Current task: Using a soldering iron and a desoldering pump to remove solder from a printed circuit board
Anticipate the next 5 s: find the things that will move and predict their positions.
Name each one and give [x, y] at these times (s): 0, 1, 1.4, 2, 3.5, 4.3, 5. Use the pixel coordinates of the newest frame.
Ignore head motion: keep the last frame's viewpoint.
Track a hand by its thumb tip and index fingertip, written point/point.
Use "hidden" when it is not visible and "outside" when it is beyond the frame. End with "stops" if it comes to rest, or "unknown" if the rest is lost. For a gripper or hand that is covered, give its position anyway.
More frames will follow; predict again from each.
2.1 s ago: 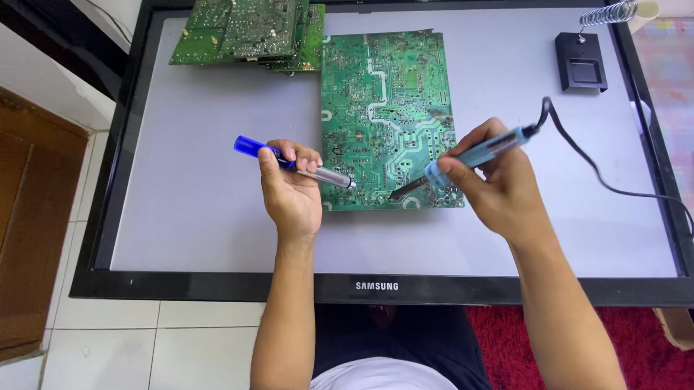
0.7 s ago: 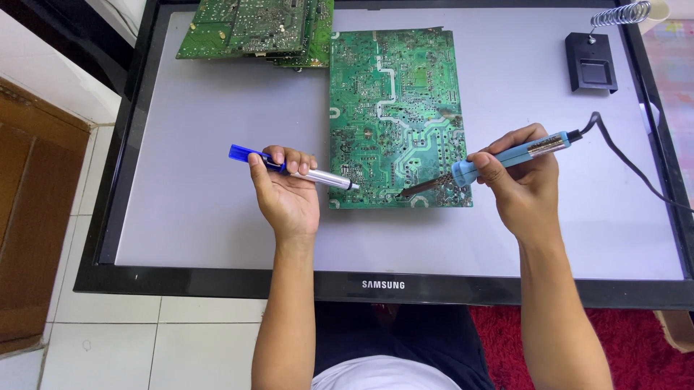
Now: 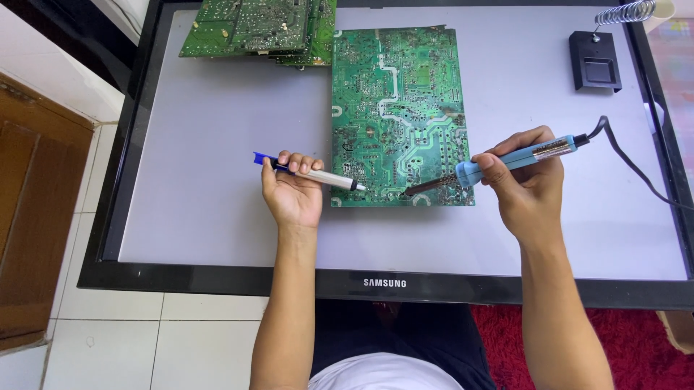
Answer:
light blue soldering iron: [499, 165] [484, 168] [473, 161] [471, 172] [451, 161] [504, 171] [557, 169]
blue and silver desoldering pump: [309, 173] [317, 174] [317, 175] [318, 175] [331, 167] [359, 171] [381, 156]
left hand: [265, 157]/[281, 162] [274, 158]/[290, 164] [276, 159]/[291, 167] [276, 158]/[292, 167] [289, 151]/[323, 160] [328, 154]/[359, 164] [409, 159]/[402, 153]
right hand: [479, 154]/[501, 154] [453, 183]/[465, 172] [445, 172]/[454, 165] [441, 186]/[447, 179] [421, 175]/[429, 165] [491, 157]/[498, 162] [554, 151]/[563, 160]

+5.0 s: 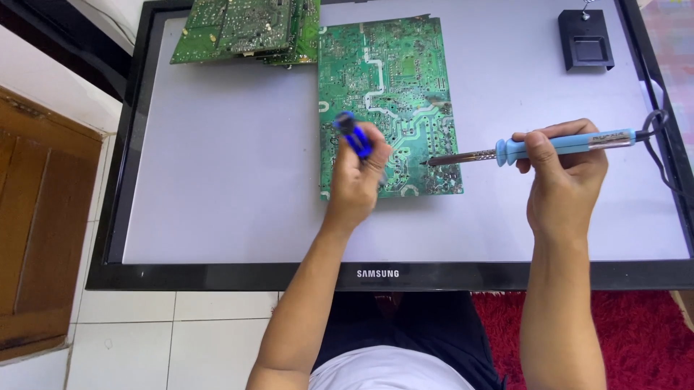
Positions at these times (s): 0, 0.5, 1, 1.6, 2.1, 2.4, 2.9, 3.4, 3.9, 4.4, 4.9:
light blue soldering iron: [536, 148] [482, 141] [464, 148] [422, 158] [443, 155] [439, 162] [440, 159] [433, 142] [385, 141] [466, 136] [475, 169]
blue and silver desoldering pump: [360, 145] [265, 158] [283, 150] [263, 151] [283, 147] [282, 143] [269, 152] [282, 147] [272, 151] [252, 150] [287, 156]
left hand: [387, 147]/[381, 141] [217, 144]/[264, 160] [280, 140]/[294, 141] [232, 142]/[264, 150] [281, 137]/[288, 130] [276, 133]/[293, 132] [240, 144]/[271, 151] [280, 138]/[297, 129] [265, 140]/[282, 144] [236, 139]/[252, 141] [252, 146]/[265, 149]
right hand: [531, 130]/[541, 139] [467, 130]/[493, 124] [444, 141]/[468, 134] [394, 174]/[403, 165] [416, 166]/[426, 157] [413, 172]/[421, 162] [412, 169]/[419, 159] [416, 156]/[419, 147] [374, 167]/[371, 157] [452, 128]/[461, 133] [466, 155]/[475, 160]

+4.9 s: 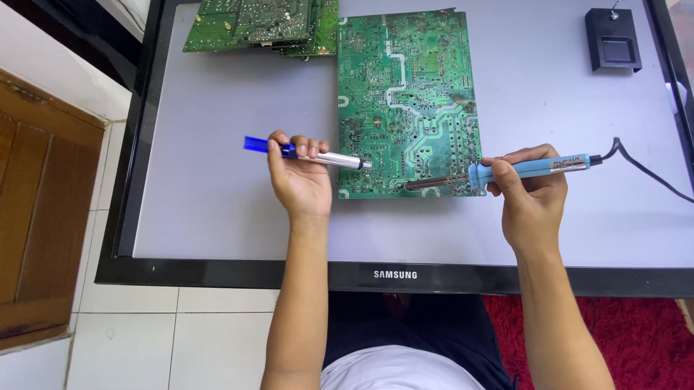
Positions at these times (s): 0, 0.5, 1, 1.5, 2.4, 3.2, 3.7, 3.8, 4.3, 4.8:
light blue soldering iron: [505, 173] [505, 172] [506, 172] [508, 177] [507, 183] [506, 180] [470, 121] [488, 133] [503, 157] [500, 156]
blue and silver desoldering pump: [307, 154] [321, 158] stops
left hand: [271, 142]/[284, 145] [288, 144]/[298, 150] stops
right hand: [497, 159]/[506, 164] [487, 159]/[500, 164] [490, 157]/[503, 161] [490, 164]/[505, 166] [489, 168]/[504, 173] [502, 159]/[513, 169] [443, 114]/[460, 111] [464, 121]/[479, 123] [486, 141]/[502, 147] [497, 140]/[506, 148]

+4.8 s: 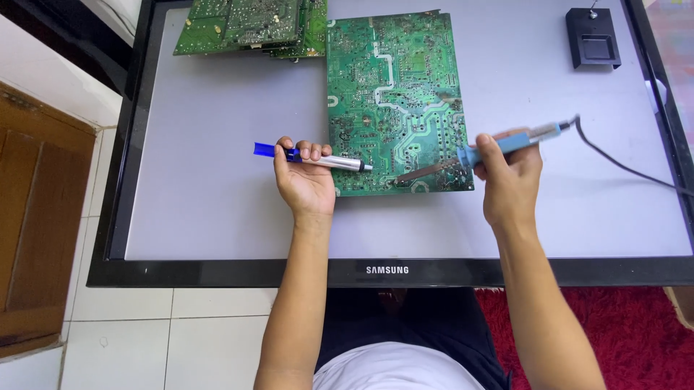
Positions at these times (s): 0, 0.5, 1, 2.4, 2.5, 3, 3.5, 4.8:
light blue soldering iron: [486, 151] [474, 122] [409, 101] [479, 137] [480, 144] [480, 127] [470, 140] [481, 143]
blue and silver desoldering pump: [312, 158] [312, 158] [313, 158] [313, 158] [312, 159] [312, 158] [312, 158] [340, 158]
left hand: [276, 145]/[288, 148] [276, 146]/[288, 147] [279, 145]/[290, 150] [277, 144]/[289, 147] [277, 145]/[289, 148] [278, 145]/[289, 147] [279, 145]/[290, 150] [336, 147]/[347, 151]
right hand: [482, 135]/[491, 143] [465, 104]/[474, 111] [387, 112]/[406, 106] [466, 126]/[479, 128] [470, 128]/[481, 132] [462, 115]/[474, 118] [447, 149]/[457, 138] [456, 143]/[467, 137]

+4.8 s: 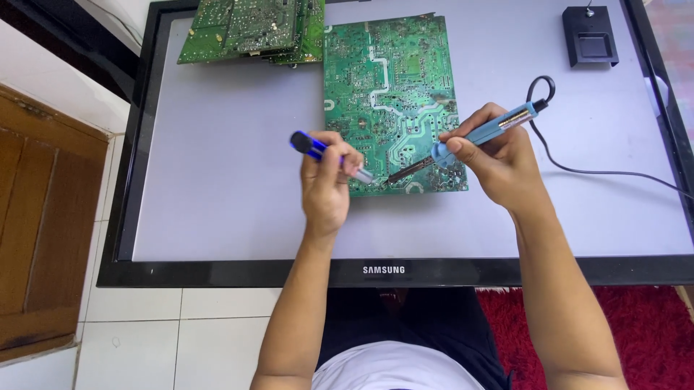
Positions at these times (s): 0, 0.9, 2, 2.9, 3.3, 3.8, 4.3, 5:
light blue soldering iron: [468, 141] [442, 145] [463, 140] [503, 149] [479, 150] [463, 148] [425, 147] [408, 158]
blue and silver desoldering pump: [332, 158] [333, 154] [344, 154] [366, 158] [291, 147] [281, 156] [287, 147] [286, 147]
left hand: [327, 147]/[339, 151] [329, 144]/[343, 137] [338, 145]/[352, 137] [368, 151]/[388, 147] [281, 149]/[301, 133] [246, 145]/[284, 154] [281, 136]/[293, 135] [278, 137]/[291, 137]
right hand: [444, 142]/[456, 136] [415, 162]/[418, 153] [436, 151]/[443, 141] [483, 144]/[493, 140] [460, 147]/[468, 142] [442, 144]/[455, 140] [392, 159]/[402, 147] [380, 169]/[385, 158]

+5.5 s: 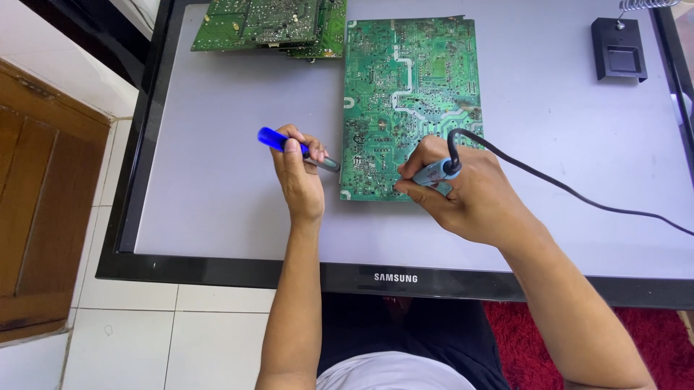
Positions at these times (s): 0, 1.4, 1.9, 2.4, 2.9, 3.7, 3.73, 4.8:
light blue soldering iron: [430, 174] [457, 144] [484, 161] [456, 124] [476, 116] [440, 111] [438, 111] [402, 101]
blue and silver desoldering pump: [299, 151] [319, 163] [338, 161] [336, 164] [321, 169] [313, 157] stops
left hand: [290, 141]/[302, 139] [302, 152]/[316, 152] [327, 152]/[341, 151] [323, 154]/[338, 153] [317, 155]/[322, 162] [311, 147]/[327, 146] [310, 147]/[326, 146] [306, 149]/[321, 153]
right hand: [398, 185]/[406, 177] [427, 149]/[433, 142] [451, 165]/[466, 157] [428, 135]/[436, 124] [461, 103]/[470, 105] [413, 112]/[431, 114] [413, 113]/[429, 114] [380, 117]/[396, 112]

